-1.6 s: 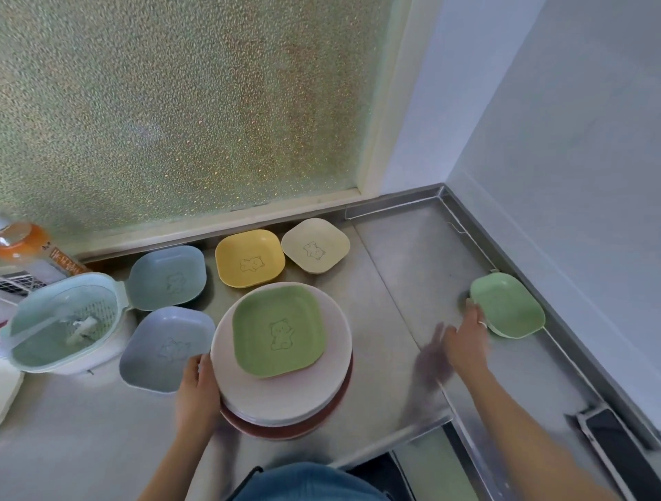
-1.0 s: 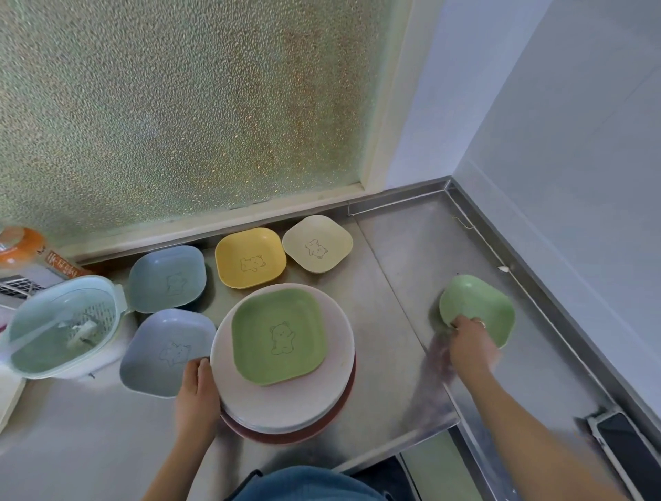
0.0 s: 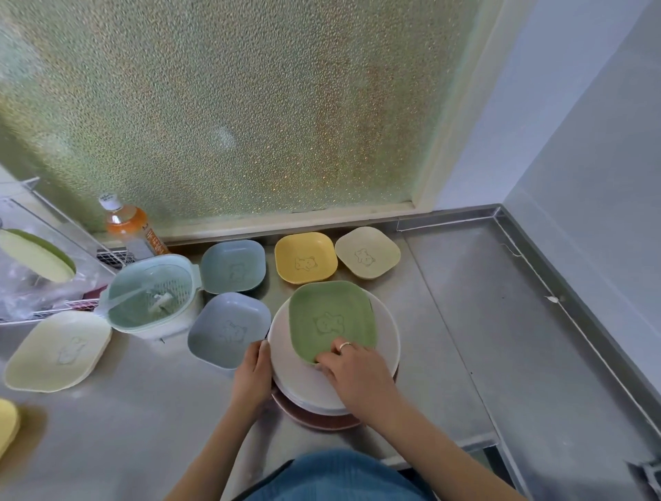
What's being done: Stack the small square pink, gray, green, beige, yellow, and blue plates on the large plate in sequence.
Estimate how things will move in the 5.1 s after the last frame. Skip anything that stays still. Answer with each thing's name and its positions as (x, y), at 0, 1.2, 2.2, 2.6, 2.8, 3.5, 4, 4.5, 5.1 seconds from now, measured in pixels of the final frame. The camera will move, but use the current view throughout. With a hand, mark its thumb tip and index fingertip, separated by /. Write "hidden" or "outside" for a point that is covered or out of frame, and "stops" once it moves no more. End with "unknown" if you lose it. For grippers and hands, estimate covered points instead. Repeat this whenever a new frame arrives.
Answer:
gray square plate: (229, 330) (269, 292) (333, 322) (333, 322) (333, 322) (333, 322) hidden hidden hidden
beige square plate: (368, 253) (368, 253) (368, 253) (368, 253) (368, 253) (383, 264) (331, 310) (335, 318) (339, 342)
left hand: (266, 339)/(276, 348) (245, 319)/(248, 321) (299, 337)/(291, 307) (289, 325)/(285, 301) (286, 320)/(285, 300) (290, 322)/(293, 307) (292, 324)/(303, 313) (289, 325)/(303, 320) (277, 310)/(290, 319)
right hand: (321, 358)/(322, 361) (315, 327)/(309, 283) (346, 359)/(339, 357) (382, 294)/(380, 277) (379, 293)/(377, 270) (394, 281)/(393, 283) (326, 353)/(310, 341) (306, 348)/(298, 342) (350, 263)/(337, 259)

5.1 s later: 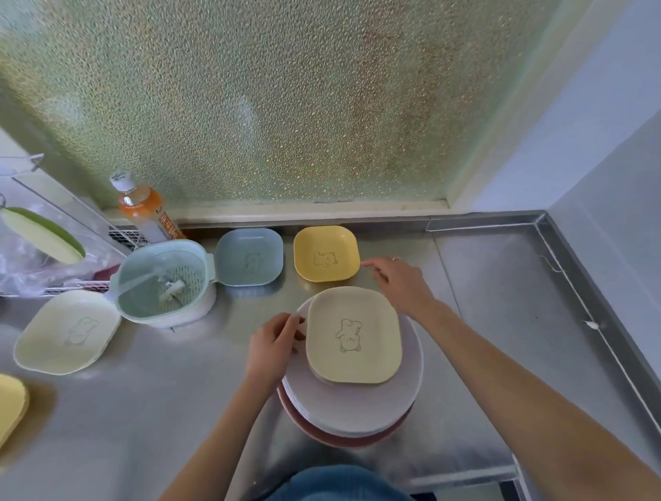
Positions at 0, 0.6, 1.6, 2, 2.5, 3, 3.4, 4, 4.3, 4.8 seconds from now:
yellow square plate: (326, 254) (328, 253) (355, 318) (355, 326) (348, 330) (355, 353) (355, 353) (355, 353) hidden hidden
blue square plate: (249, 257) (249, 257) (249, 257) (249, 257) (249, 257) (250, 256) (278, 255) (354, 319) (357, 333) (354, 334)
left hand: (294, 316)/(307, 327) (295, 319)/(310, 336) (295, 321)/(308, 337) (311, 325)/(312, 313) (295, 317)/(306, 307) (257, 289)/(251, 280) (277, 282)/(280, 279) (306, 316)/(309, 301) (312, 342)/(307, 302) (290, 336)/(277, 317)
right hand: (376, 269)/(362, 262) (356, 285)/(351, 280) (395, 358)/(396, 356) (377, 365)/(372, 331) (361, 314)/(360, 286) (290, 271)/(281, 264) (294, 278)/(282, 254) (380, 368)/(379, 363) (381, 377)/(378, 376) (407, 335)/(419, 303)

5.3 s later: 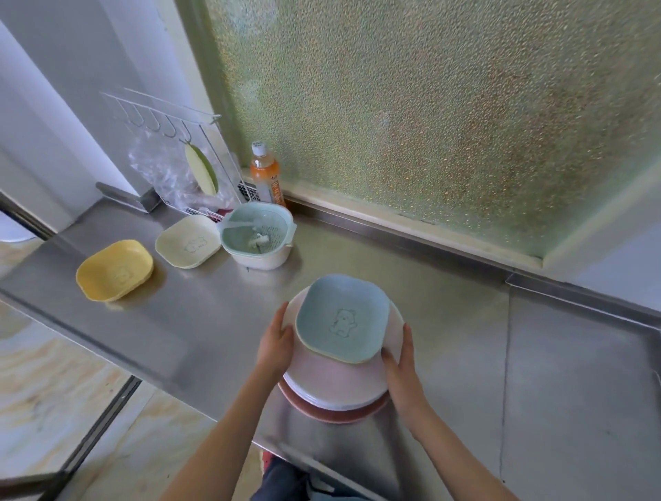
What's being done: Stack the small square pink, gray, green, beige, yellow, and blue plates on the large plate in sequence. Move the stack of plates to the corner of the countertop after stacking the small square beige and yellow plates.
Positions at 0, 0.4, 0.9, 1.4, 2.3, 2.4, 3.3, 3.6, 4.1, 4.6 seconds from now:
blue square plate: (343, 317) (283, 294) (173, 268) (173, 268) (173, 268) (173, 268) hidden hidden hidden hidden
beige square plate: (189, 242) (189, 242) (189, 242) (189, 242) (213, 226) (239, 242) (245, 281) (245, 281) hidden hidden
yellow square plate: (115, 271) (115, 271) (115, 271) (115, 271) (144, 276) (153, 277) (176, 260) (179, 255) (254, 273) (260, 281)
stack of large round plates: (339, 368) (287, 345) (257, 331) stops
left hand: (290, 324)/(287, 300) (244, 302)/(243, 281) (165, 283)/(174, 276) (142, 294)/(152, 286) (144, 303)/(164, 293) (149, 306)/(169, 298) (162, 297)/(177, 291) (175, 295)/(182, 285) (228, 300)/(237, 289) (240, 310)/(240, 312)
right hand: (378, 343)/(405, 321) (331, 316)/(353, 298) (280, 257)/(302, 245) (184, 277)/(178, 250) (201, 254)/(214, 256) (228, 271)/(237, 278) (196, 290)/(187, 257) (182, 283)/(183, 282) (246, 307)/(261, 312) (256, 319)/(273, 321)

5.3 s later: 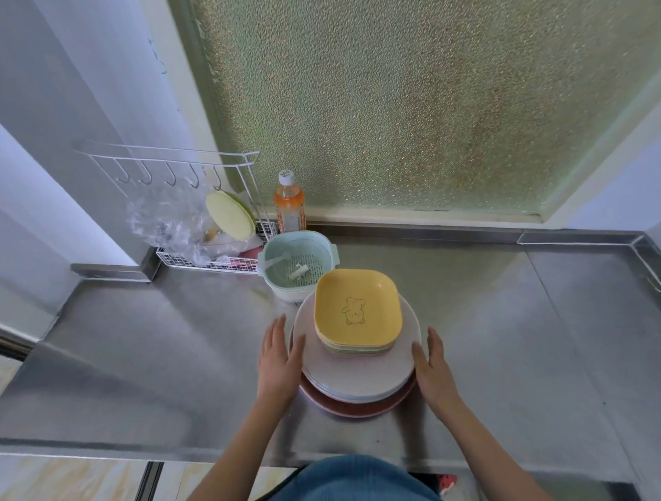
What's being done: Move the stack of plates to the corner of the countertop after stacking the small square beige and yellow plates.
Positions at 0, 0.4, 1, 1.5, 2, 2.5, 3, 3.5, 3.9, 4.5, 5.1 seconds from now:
yellow square plate: (357, 307) (362, 307) (494, 298) (585, 265) (638, 243) (640, 241) (646, 244) outside outside (658, 259) outside
stack of large round plates: (356, 358) (360, 358) (484, 343) (578, 305) (631, 278) (635, 278) (642, 280) outside stops
left hand: (305, 331)/(285, 315) (311, 333)/(307, 326) (435, 315)/(426, 305) (542, 278)/(523, 276) (590, 265)/(579, 262) (592, 264)/(585, 261) (594, 268)/(577, 243) (624, 230)/(614, 213) (636, 239)/(615, 224) (633, 235)/(621, 228) (636, 238)/(612, 229)
right hand: (414, 341)/(429, 325) (412, 346)/(416, 332) (550, 335)/(536, 325) (639, 301)/(623, 293) outside outside outside outside outside (660, 223)/(635, 216) outside

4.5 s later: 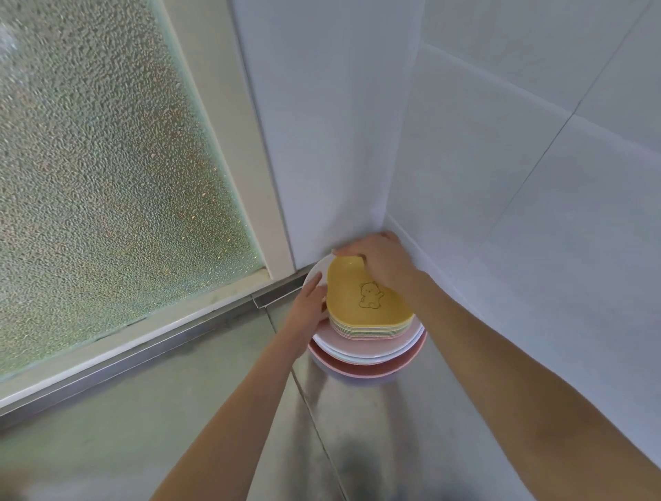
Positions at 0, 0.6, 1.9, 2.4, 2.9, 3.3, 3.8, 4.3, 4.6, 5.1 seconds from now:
left hand: (329, 282)/(326, 269) (329, 288)/(317, 275) (311, 316)/(309, 287) (309, 314)/(316, 284) (312, 314)/(318, 286) (335, 289)/(331, 267) (310, 286)/(303, 272) (315, 316)/(305, 287) (340, 299)/(322, 276) (339, 306)/(327, 282)
right hand: (358, 248)/(337, 247) (405, 269)/(393, 254) (418, 318)/(429, 289) (408, 319)/(413, 288) (414, 320)/(424, 293) (432, 283)/(408, 279) (423, 292)/(418, 270) (428, 307)/(434, 291) (414, 297)/(410, 266) (415, 290)/(407, 273)

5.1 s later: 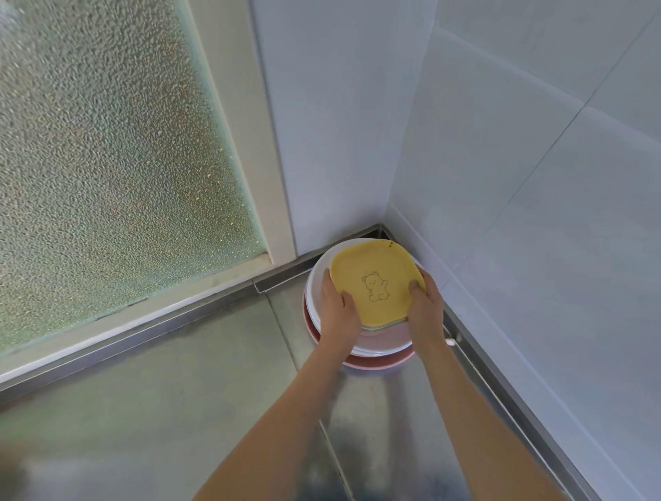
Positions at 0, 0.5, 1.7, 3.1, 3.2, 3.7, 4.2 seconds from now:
left hand: (340, 293)/(328, 269) (339, 279)/(329, 262) (317, 310)/(301, 287) (358, 298)/(328, 263) (354, 290)/(325, 261) (343, 294)/(323, 260) (353, 287)/(325, 264)
right hand: (415, 279)/(408, 261) (429, 278)/(413, 267) (431, 314)/(443, 299) (418, 274)/(417, 254) (417, 269)/(413, 254) (416, 269)/(409, 259) (422, 271)/(406, 267)

